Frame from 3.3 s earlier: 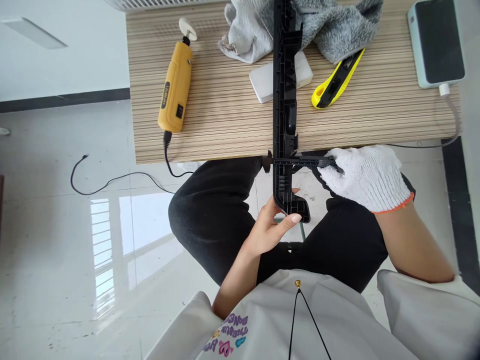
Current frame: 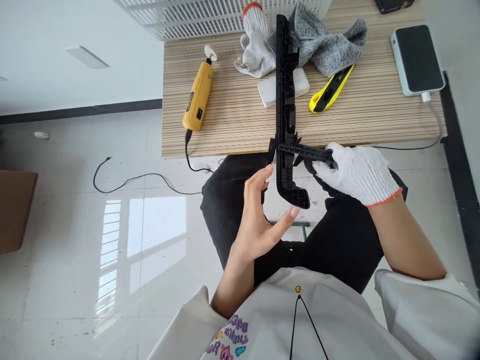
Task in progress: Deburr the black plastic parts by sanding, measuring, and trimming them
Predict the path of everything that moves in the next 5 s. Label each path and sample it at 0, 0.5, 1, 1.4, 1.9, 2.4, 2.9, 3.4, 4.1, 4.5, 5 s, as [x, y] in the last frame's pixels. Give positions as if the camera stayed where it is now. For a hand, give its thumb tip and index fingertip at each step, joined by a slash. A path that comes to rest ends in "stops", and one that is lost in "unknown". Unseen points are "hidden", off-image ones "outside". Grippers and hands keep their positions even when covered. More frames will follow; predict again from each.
long black plastic part: [286, 110] [283, 112] [282, 115] [284, 111] [281, 116] [278, 124] [280, 130] [278, 136] [288, 138] [287, 140] [284, 141]
black caliper: [317, 154] [315, 154] [314, 154] [314, 154] [311, 155] [327, 148] [370, 133] [365, 113] [333, 34] [335, 37] [332, 45]
left hand: [299, 210]/[277, 167] [298, 212]/[290, 183] [310, 223]/[289, 187] [305, 214]/[291, 188] [300, 212]/[278, 182] [287, 207]/[267, 185] [275, 215]/[268, 199] [280, 209]/[277, 194] [292, 179]/[297, 181] [289, 179]/[293, 183] [286, 183]/[289, 187]
right hand: [320, 162]/[333, 162] [325, 159]/[335, 165] [322, 159]/[333, 166] [318, 160]/[331, 165] [311, 162]/[325, 157] [334, 162]/[351, 153] [385, 157]/[403, 153] [388, 140]/[400, 130] [339, 48]/[361, 39] [333, 47]/[361, 44] [325, 61]/[358, 51]

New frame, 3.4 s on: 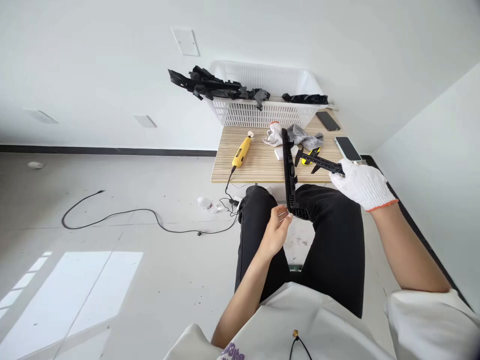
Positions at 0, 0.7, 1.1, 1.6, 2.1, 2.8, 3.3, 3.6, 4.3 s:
black caliper: [327, 164] [309, 137] [310, 137] stops
left hand: [290, 214]/[286, 208] [296, 196]/[298, 200] [294, 198]/[295, 203] stops
right hand: [337, 173]/[342, 171] [313, 142]/[321, 139] [310, 141]/[321, 141] [308, 145]/[320, 143] [311, 143]/[320, 144] stops

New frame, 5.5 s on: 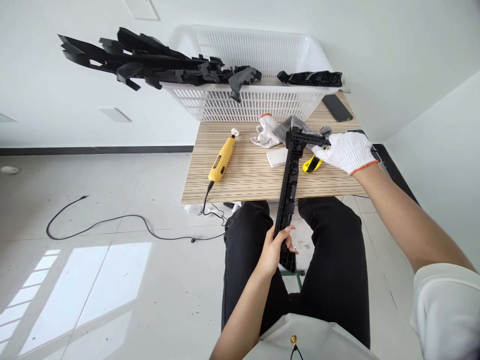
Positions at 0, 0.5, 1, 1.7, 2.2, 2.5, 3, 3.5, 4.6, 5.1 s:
left hand: [290, 227]/[293, 229] [291, 227]/[293, 229] [290, 226]/[293, 228] [291, 227]/[294, 228] [291, 227]/[294, 228] [291, 227]/[294, 229] [291, 227]/[294, 229] [290, 227]/[294, 229] [285, 229]/[299, 227] [300, 236]/[310, 226]

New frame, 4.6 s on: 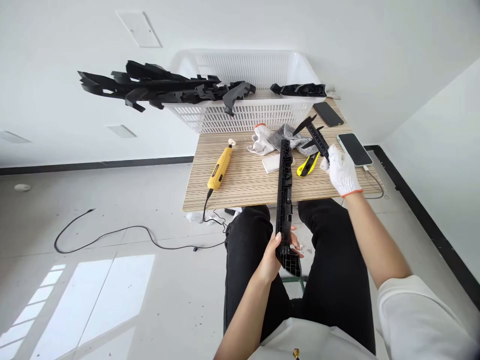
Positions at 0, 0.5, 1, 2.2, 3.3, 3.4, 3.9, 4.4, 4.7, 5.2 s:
long black plastic part: [284, 202] [291, 197] [289, 199] [279, 186] [278, 180] [278, 179] [278, 176] [279, 178] [284, 179] [290, 180]
black caliper: hidden [313, 146] hidden [336, 154] stops
yellow and black utility knife: [308, 165] [308, 165] [308, 165] [329, 171] [328, 224] [322, 236] [320, 231] [316, 186] [313, 196] [317, 189]
left hand: [282, 232]/[296, 230] [296, 238]/[306, 228] [290, 236]/[302, 229] [287, 214]/[291, 201] [289, 222]/[285, 208] [288, 220]/[286, 207] [274, 214]/[286, 206] [266, 199]/[285, 204] [291, 197]/[292, 205] [294, 179]/[285, 174]

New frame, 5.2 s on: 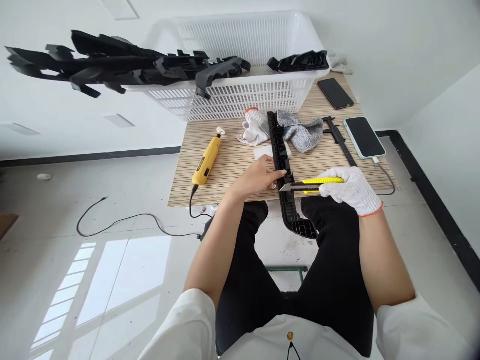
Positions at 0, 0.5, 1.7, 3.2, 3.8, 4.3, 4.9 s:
yellow and black utility knife: [313, 185] [314, 184] [313, 165] [309, 167] [303, 156] [304, 154] [306, 151]
left hand: [287, 174]/[278, 167] [282, 161]/[274, 165] [282, 172]/[280, 156] [284, 174]/[284, 151] [288, 168]/[281, 147] [290, 163]/[281, 142] [289, 160]/[279, 140]
right hand: [315, 188]/[316, 183] [312, 181]/[314, 180] [317, 165]/[320, 168] [314, 164]/[318, 167] [308, 153]/[311, 157] [309, 151]/[312, 156] [310, 149]/[314, 153]

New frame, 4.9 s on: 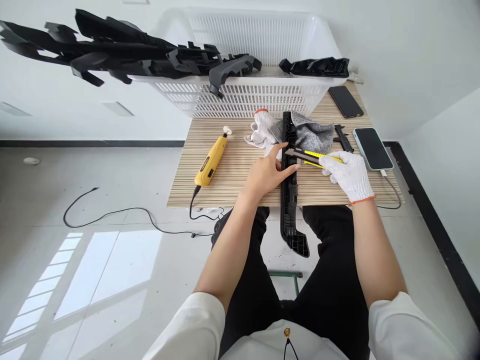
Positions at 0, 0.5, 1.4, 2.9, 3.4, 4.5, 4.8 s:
yellow and black utility knife: [313, 158] [313, 157] [317, 139] [309, 135] [314, 131] [321, 153] [317, 155]
left hand: [297, 166]/[287, 145] [295, 169]/[286, 142] [268, 148]/[287, 130] [269, 132]/[281, 121] [271, 132]/[284, 121] [290, 168]/[287, 147] [287, 164]/[286, 147]
right hand: [319, 157]/[322, 160] [319, 157]/[322, 161] [319, 146]/[322, 145] [313, 137]/[317, 139] [316, 134]/[318, 137] [322, 154]/[324, 158] [321, 155]/[323, 159]

